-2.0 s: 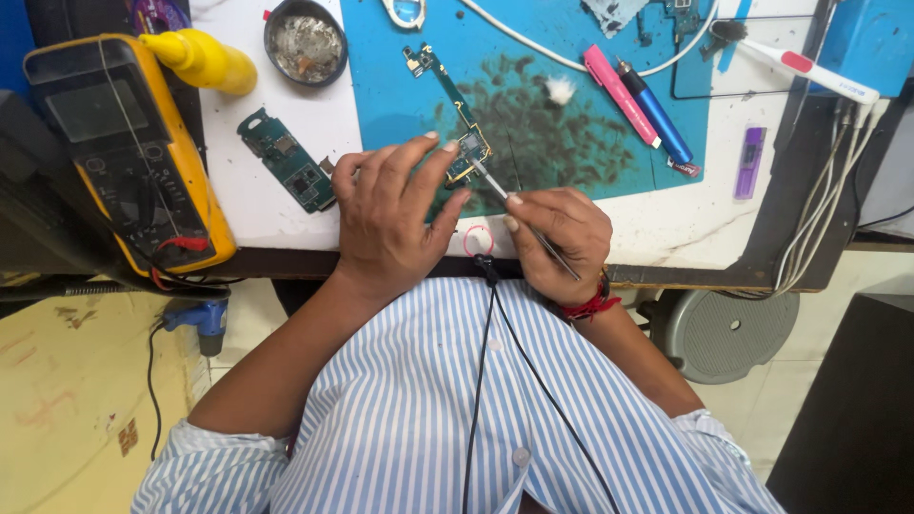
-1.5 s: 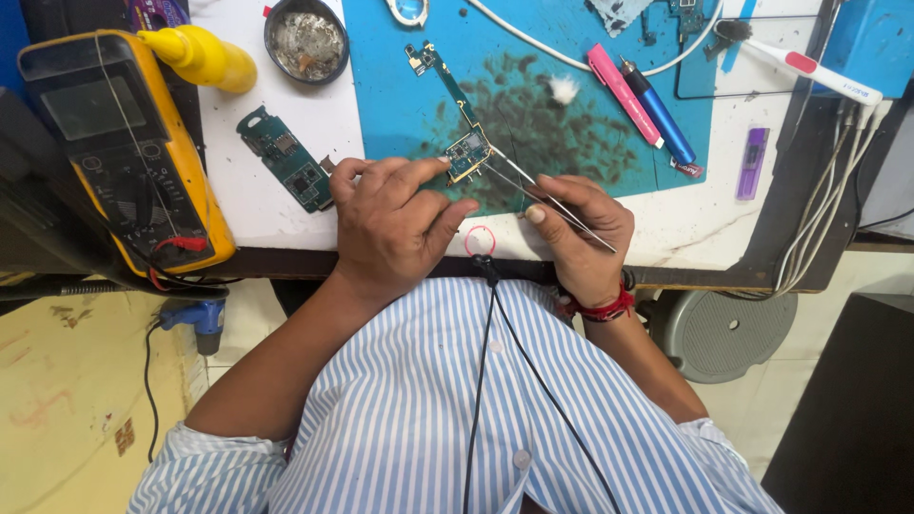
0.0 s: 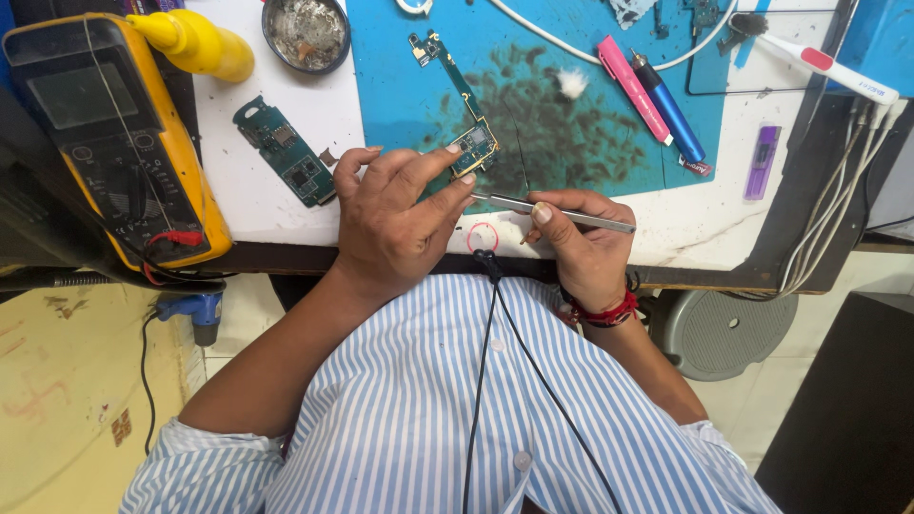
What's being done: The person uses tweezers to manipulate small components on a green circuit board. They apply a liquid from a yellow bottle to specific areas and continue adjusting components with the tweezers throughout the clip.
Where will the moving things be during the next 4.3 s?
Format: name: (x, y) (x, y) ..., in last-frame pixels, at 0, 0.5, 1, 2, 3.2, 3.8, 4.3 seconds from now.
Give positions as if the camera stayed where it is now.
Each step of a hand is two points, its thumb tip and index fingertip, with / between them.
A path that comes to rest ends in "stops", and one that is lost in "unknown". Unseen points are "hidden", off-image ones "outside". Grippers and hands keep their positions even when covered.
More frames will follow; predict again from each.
metal tweezers: (557, 213) (532, 221) (530, 217) (558, 215) stops
yellow squeeze bottle: (199, 44) (199, 44) (199, 44) (349, 107) (297, 72) (217, 23) (224, 37)
left hand: (468, 202)/(468, 180) (465, 191)/(460, 170) (464, 187)/(458, 169) (332, 121)/(329, 72) (315, 90)/(275, 35) (257, 61)/(143, 21) (472, 195)/(446, 122)
right hand: (539, 211)/(534, 199) (511, 210)/(519, 201) (512, 208)/(517, 200) (537, 206)/(541, 192) (529, 204)/(533, 193) (534, 203)/(541, 193) (540, 209)/(540, 191)

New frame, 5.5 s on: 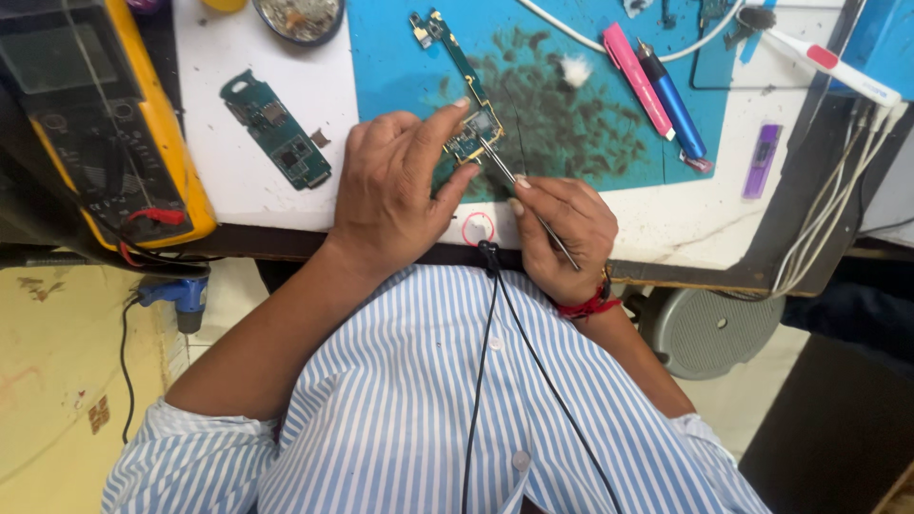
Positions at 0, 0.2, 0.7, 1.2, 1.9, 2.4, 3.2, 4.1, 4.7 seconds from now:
metal tweezers: (530, 204) (532, 210) (532, 207) (532, 214) (528, 209) (530, 217) (550, 209) (660, 141) (631, 123)
left hand: (472, 172)/(459, 101) (470, 170)/(456, 102) (471, 171)/(460, 107) (473, 171)/(462, 108) (476, 174)/(465, 111) (474, 172)/(463, 108) (482, 180)/(465, 101) (432, 159)/(408, 155) (480, 137)/(463, 127)
right hand: (518, 201)/(518, 184) (523, 205)/(520, 189) (518, 202)/(519, 187) (520, 206)/(518, 194) (518, 207)/(517, 192) (524, 210)/(522, 201) (540, 203)/(542, 191) (643, 138)/(654, 102) (595, 121)/(620, 91)

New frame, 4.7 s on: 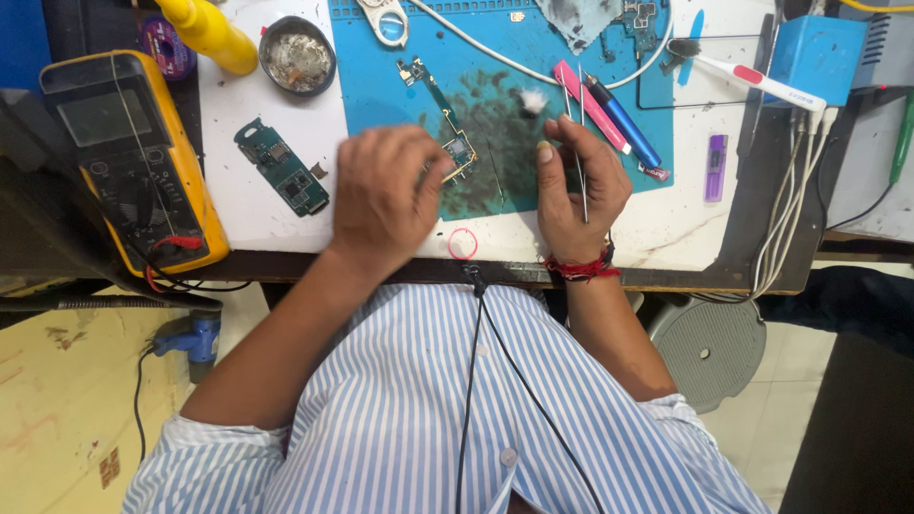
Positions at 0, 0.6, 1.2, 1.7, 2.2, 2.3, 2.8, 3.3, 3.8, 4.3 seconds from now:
metal tweezers: (578, 146) (616, 135) (579, 156) (642, 149) (645, 165) (643, 164) (658, 146) (664, 62) (607, 163) (608, 111)
white cotton wad: (533, 101) (533, 101) (525, 145) (524, 100) (544, 39) (554, 20) (574, 11) (547, 45) (511, 53) (532, 88)
small cotton tuft: hidden hidden hidden (601, 150) (603, 155) (600, 156) (607, 140) (620, 45) (581, 133) hidden
left hand: (449, 163)/(435, 157) (387, 97)/(362, 109) (514, 160)/(508, 126) (519, 100)/(517, 82) (548, 51)/(527, 48) (536, 51)/(546, 25) (561, 81)/(570, 31) (530, 106)/(557, 61) (499, 113)/(518, 71) (506, 136)/(531, 100)
right hand: (549, 147)/(565, 120) (572, 132)/(609, 100) (543, 161)/(562, 137) (621, 154)/(639, 135) (622, 161)/(642, 144) (619, 162)/(638, 144) (629, 150)/(654, 128) (627, 46)/(649, 26) (590, 172)/(593, 157) (565, 101)/(578, 67)

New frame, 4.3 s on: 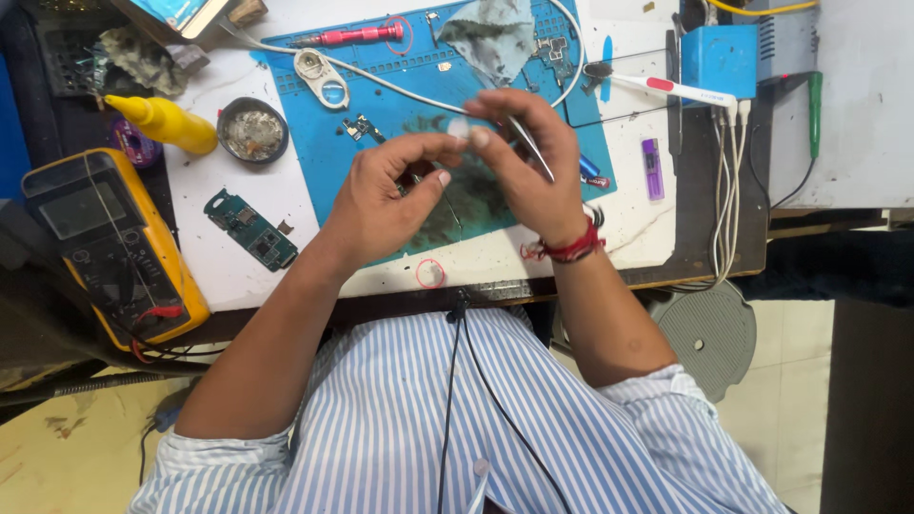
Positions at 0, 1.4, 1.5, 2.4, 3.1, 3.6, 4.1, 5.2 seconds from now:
metal tweezers: (526, 140) (394, 77) (321, 167) hidden (457, 51) (295, 89) (212, 108) hidden
yellow squeeze bottle: (170, 124) (170, 124) (170, 124) (327, 129) (317, 124) (283, 130) (179, 112) (198, 126)
white cotton wad: (460, 130) (477, 85) stops
left hand: (442, 175)/(458, 141) (302, 241)/(294, 218) (279, 263)/(273, 247) (258, 224)/(280, 206) (299, 203)/(325, 191) (265, 253)/(267, 235) (250, 278)/(238, 268) (311, 289)/(315, 266)
right hand: (486, 137)/(491, 107) (363, 160)/(372, 68) (299, 170)/(288, 64) (364, 148)/(292, 114) (331, 166)/(280, 132) (280, 171)/(257, 109) (178, 144)/(179, 92) (420, 180)/(385, 170)

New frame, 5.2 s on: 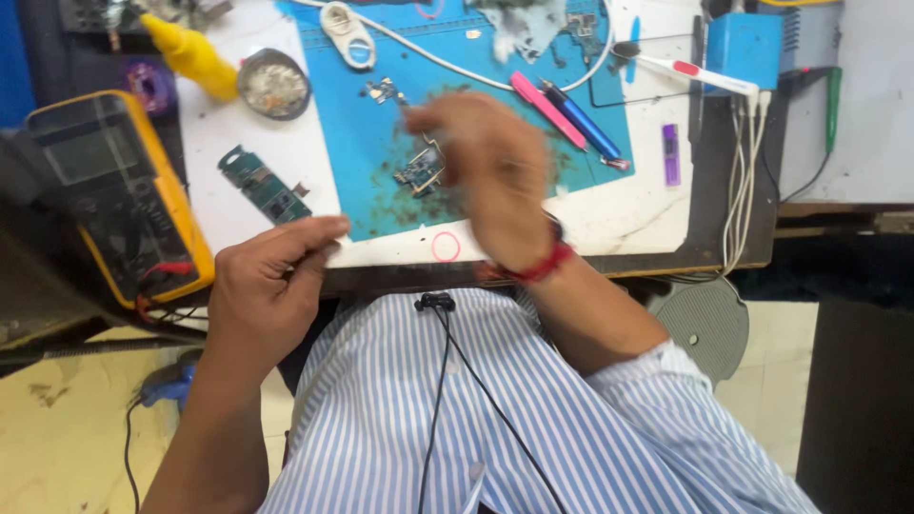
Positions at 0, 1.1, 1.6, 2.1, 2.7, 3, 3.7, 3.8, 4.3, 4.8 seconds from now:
metal tweezers: hidden (610, 248) (567, 233) (586, 220) (571, 225) (561, 225) (533, 225) (531, 225) (524, 226) (523, 236)
small cotton tuft: hidden (561, 204) (490, 224) hidden hidden hidden hidden hidden hidden hidden
left hand: (327, 248)/(331, 226) (401, 203)/(383, 206) (487, 251)/(486, 196) (445, 213)/(442, 226) (431, 207)/(438, 204) (425, 202)/(421, 212) (453, 227)/(429, 213) (453, 227)/(427, 213) (454, 231)/(422, 218) (447, 225)/(416, 222)
right hand: (462, 132)/(420, 125) (588, 245)/(598, 225) (558, 233)/(550, 221) (584, 216)/(577, 202) (564, 222)/(558, 207) (551, 225)/(548, 206) (512, 229)/(514, 210) (509, 232)/(512, 213) (501, 232)/(503, 217) (495, 239)/(500, 219)

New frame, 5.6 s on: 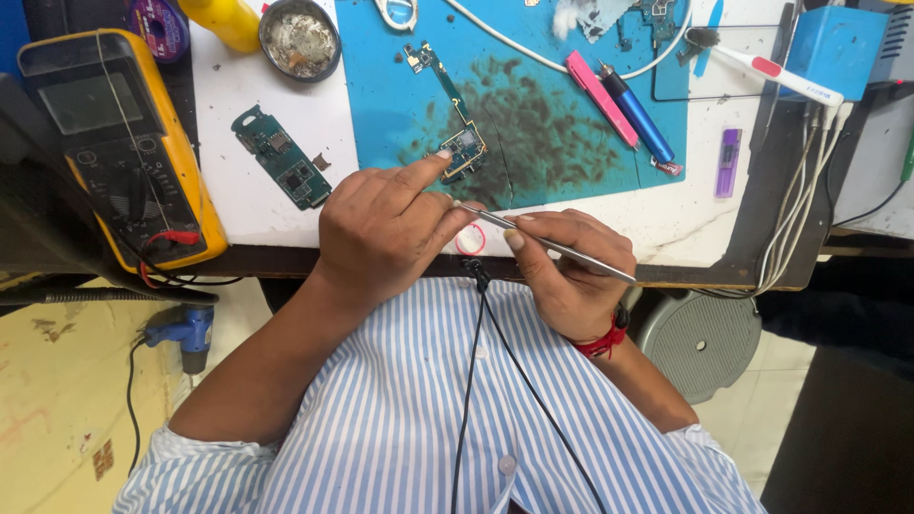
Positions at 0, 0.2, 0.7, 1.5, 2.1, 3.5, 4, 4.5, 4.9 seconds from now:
metal tweezers: (547, 243) (578, 209) (563, 194) (574, 188) (553, 194) (531, 210) (527, 210) (535, 209) (525, 209)
yellow squeeze bottle: (224, 19) (224, 19) (248, 13) (321, 74) (413, 136) (200, 88) (211, 79) stops
small cotton tuft: hidden (494, 170) (493, 162) (499, 152) (483, 163) (475, 161) (471, 161) hidden hidden
left hand: (476, 215)/(435, 203) (433, 177)/(385, 136) (293, 54)/outside (354, 86)/(303, 45) (394, 113)/(408, 98) (235, 91)/(162, 52) (267, 108)/(142, 63) (459, 219)/(449, 186) (462, 220)/(450, 187)
right hand: (517, 235)/(524, 221) (555, 200)/(561, 187) (536, 187)/(540, 176) (544, 178)/(552, 164) (523, 188)/(532, 174) (501, 193)/(509, 182) (501, 192)/(508, 183) (503, 188)/(510, 179) (502, 195)/(508, 184)

